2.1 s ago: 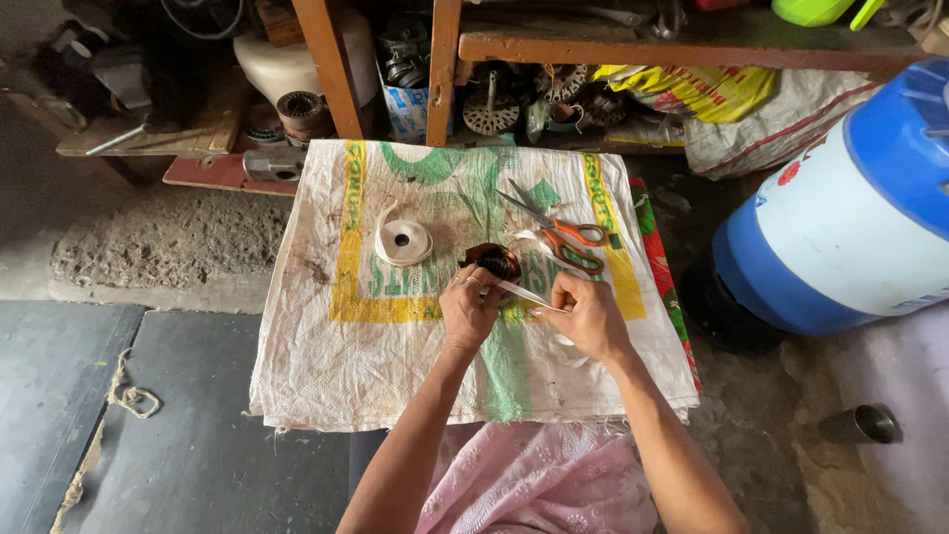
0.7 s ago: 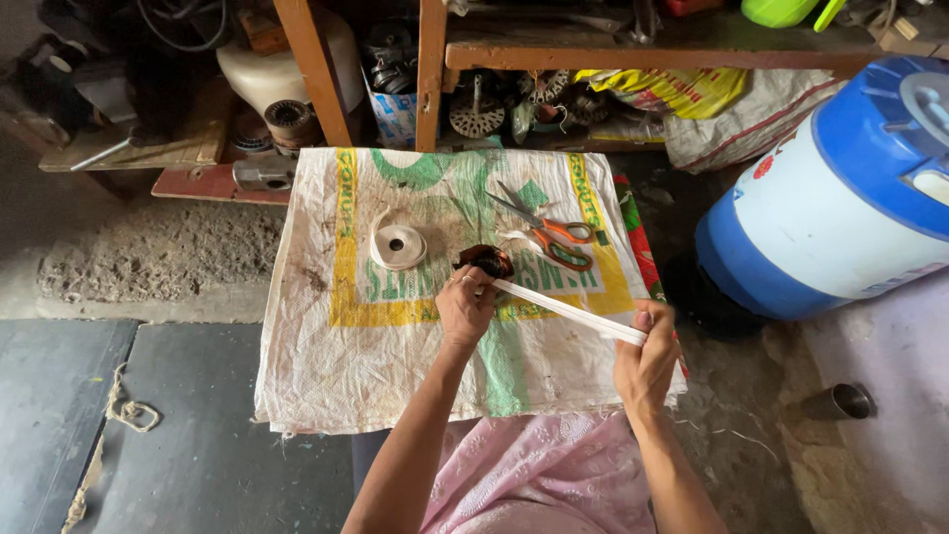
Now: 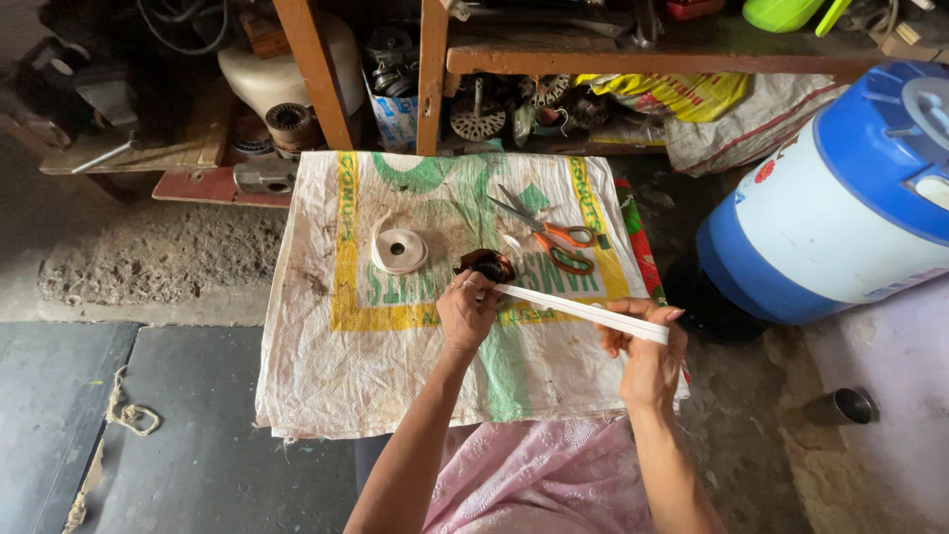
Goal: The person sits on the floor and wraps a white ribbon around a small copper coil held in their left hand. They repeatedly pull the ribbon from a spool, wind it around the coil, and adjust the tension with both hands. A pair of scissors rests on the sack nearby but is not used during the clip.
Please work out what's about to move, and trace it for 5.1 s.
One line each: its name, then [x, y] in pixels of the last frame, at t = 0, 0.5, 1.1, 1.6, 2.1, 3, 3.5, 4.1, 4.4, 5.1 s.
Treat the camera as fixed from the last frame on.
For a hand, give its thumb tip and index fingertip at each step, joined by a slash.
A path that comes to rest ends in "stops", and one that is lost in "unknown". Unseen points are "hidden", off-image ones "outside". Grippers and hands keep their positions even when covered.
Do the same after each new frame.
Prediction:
white ribbon strip: [581, 310] [604, 305] [531, 249] [565, 324] [559, 319] [529, 313] [506, 325] [502, 328] stops
right hand: [676, 307]/[615, 312] [673, 260]/[702, 295] [532, 221]/[557, 230] [613, 324]/[629, 297] [495, 374]/[491, 363] [517, 333]/[515, 340] [520, 321]/[523, 323] [515, 312]/[518, 313] stops

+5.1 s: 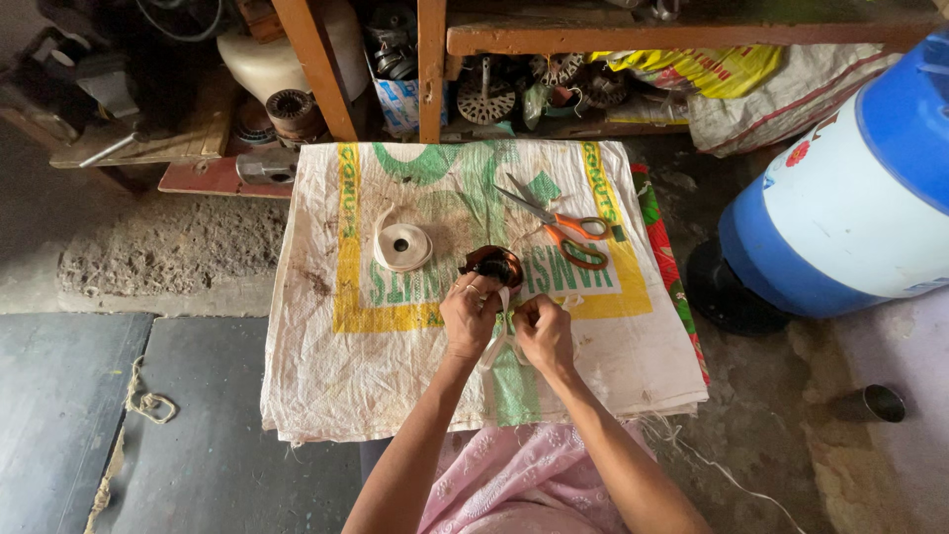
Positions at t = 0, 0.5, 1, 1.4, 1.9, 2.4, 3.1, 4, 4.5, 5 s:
white ribbon strip: [503, 329] [503, 328] [506, 328] [505, 329] [508, 324] [509, 331] [515, 319] [514, 302] [513, 302] [509, 272]
right hand: [520, 312]/[523, 314] [513, 307]/[519, 310] [518, 308]/[521, 310] [513, 306]/[517, 303] [525, 290]/[536, 284] [506, 278]/[494, 268] [505, 231]/[506, 227] [565, 244]/[562, 248] [518, 252]/[508, 249] [509, 209]/[515, 215]

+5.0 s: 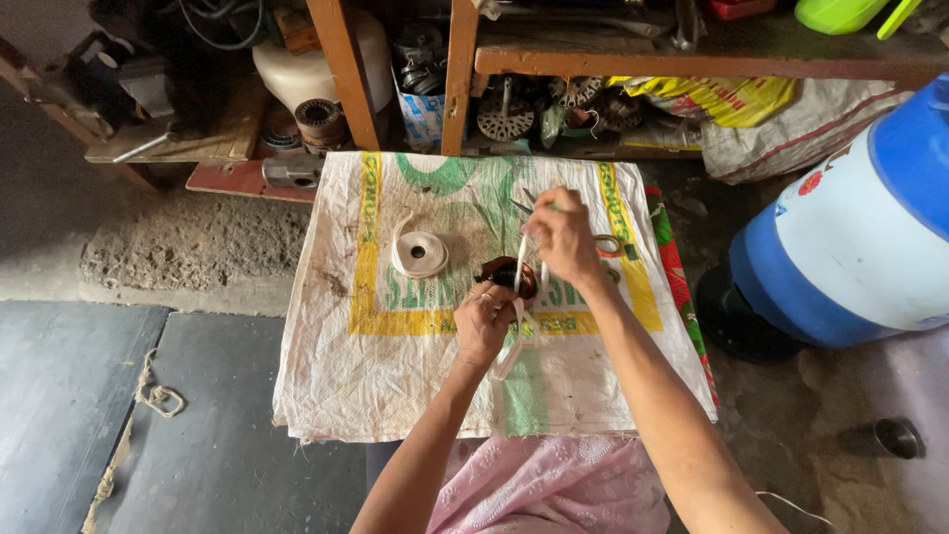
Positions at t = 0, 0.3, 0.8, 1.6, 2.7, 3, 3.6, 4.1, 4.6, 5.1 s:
white ribbon strip: [522, 282] [601, 211] [577, 253] [594, 257] [540, 265] [564, 277] [525, 290] stops
left hand: [512, 303]/[510, 297] [511, 305]/[511, 297] [510, 303]/[512, 295] [514, 303]/[510, 297] [509, 304]/[512, 296] [512, 304]/[512, 297] [508, 303]/[507, 273] [508, 304]/[509, 280] [509, 302]/[511, 292] [512, 304]/[509, 294]
right hand: [525, 221]/[530, 227] [675, 144]/[683, 156] [549, 299]/[550, 299] [526, 282]/[515, 282] [563, 242]/[557, 239] [589, 267]/[597, 258] [538, 288]/[525, 280] [539, 292]/[522, 289] [546, 296]/[529, 294] [530, 283]/[519, 282]

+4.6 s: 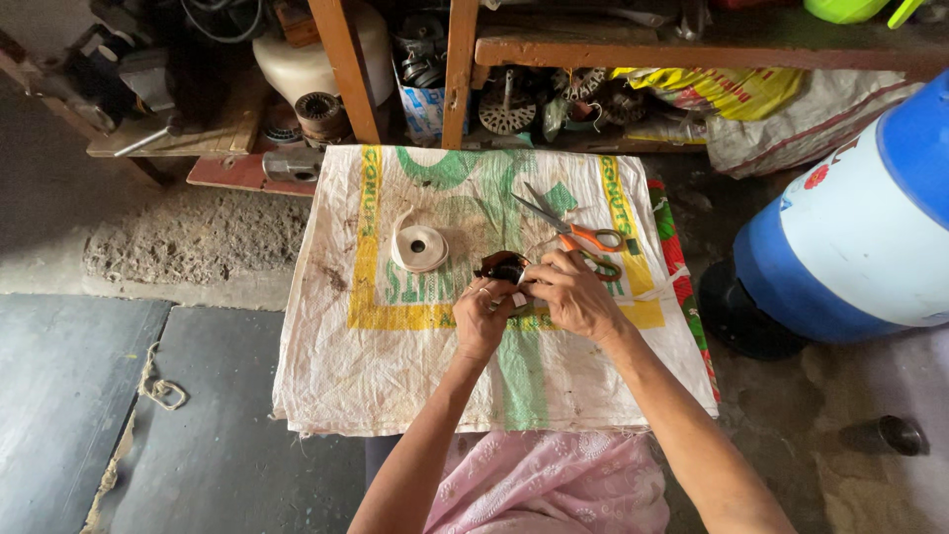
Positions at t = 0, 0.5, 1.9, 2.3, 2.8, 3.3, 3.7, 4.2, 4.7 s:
white ribbon strip: [525, 288] [523, 286] [514, 271] [515, 271] [511, 275] [508, 262] [506, 264] [497, 265] [497, 221]
left hand: [509, 298]/[511, 288] [512, 300]/[509, 291] [516, 307]/[520, 295] [508, 291]/[502, 277] [507, 287]/[508, 264] [507, 266]/[500, 262] [503, 260]/[498, 264] [489, 240]/[481, 229] [468, 141]/[437, 116]
right hand: [546, 292]/[528, 290] [530, 279]/[519, 278] [514, 257]/[521, 256] [519, 252]/[520, 251] [511, 268]/[510, 263] [520, 259]/[521, 250] [511, 283]/[519, 271] [509, 287]/[512, 277] [510, 284]/[517, 282]

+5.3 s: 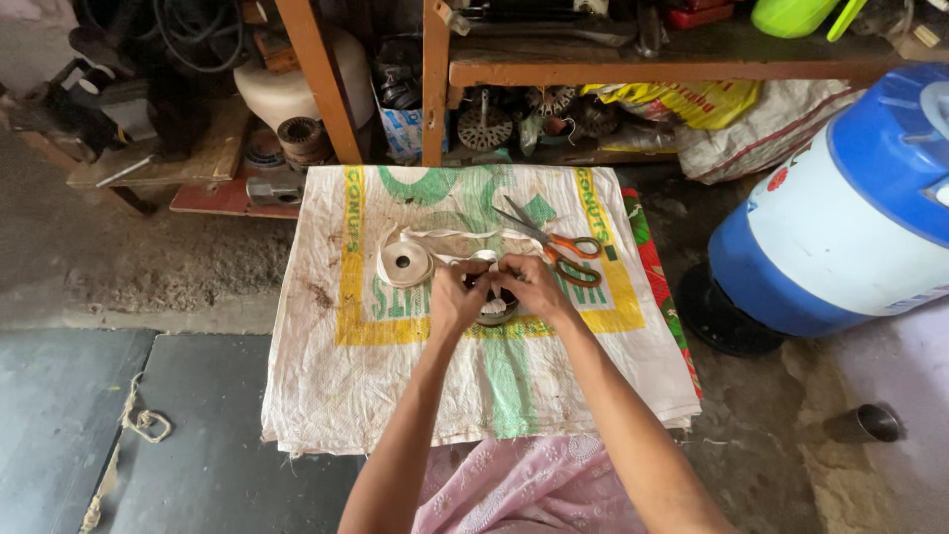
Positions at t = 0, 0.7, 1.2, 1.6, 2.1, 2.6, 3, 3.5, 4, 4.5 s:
left hand: [485, 277]/[481, 269] [497, 286]/[486, 285] [483, 272]/[472, 272] [475, 265]/[480, 275] [498, 294]/[488, 281] [496, 290]/[487, 284] [488, 285]/[475, 268] [486, 278]/[490, 285] [497, 270]/[492, 273] [492, 264]/[485, 266]

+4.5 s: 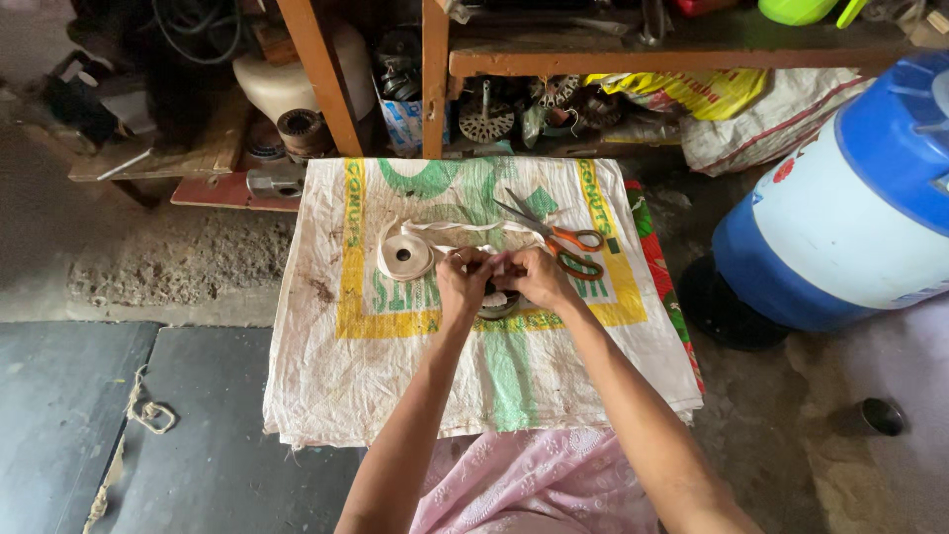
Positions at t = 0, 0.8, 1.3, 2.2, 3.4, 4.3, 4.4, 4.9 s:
left hand: [498, 258]/[490, 260] [510, 304]/[506, 295] [496, 288]/[500, 287] [499, 277]/[491, 277] stops
right hand: [497, 286]/[502, 280] [497, 280]/[504, 280] [501, 279]/[504, 277] [499, 260]/[503, 256] [517, 289]/[517, 301] [525, 288]/[522, 299] [524, 284]/[523, 295] [525, 280]/[524, 285]

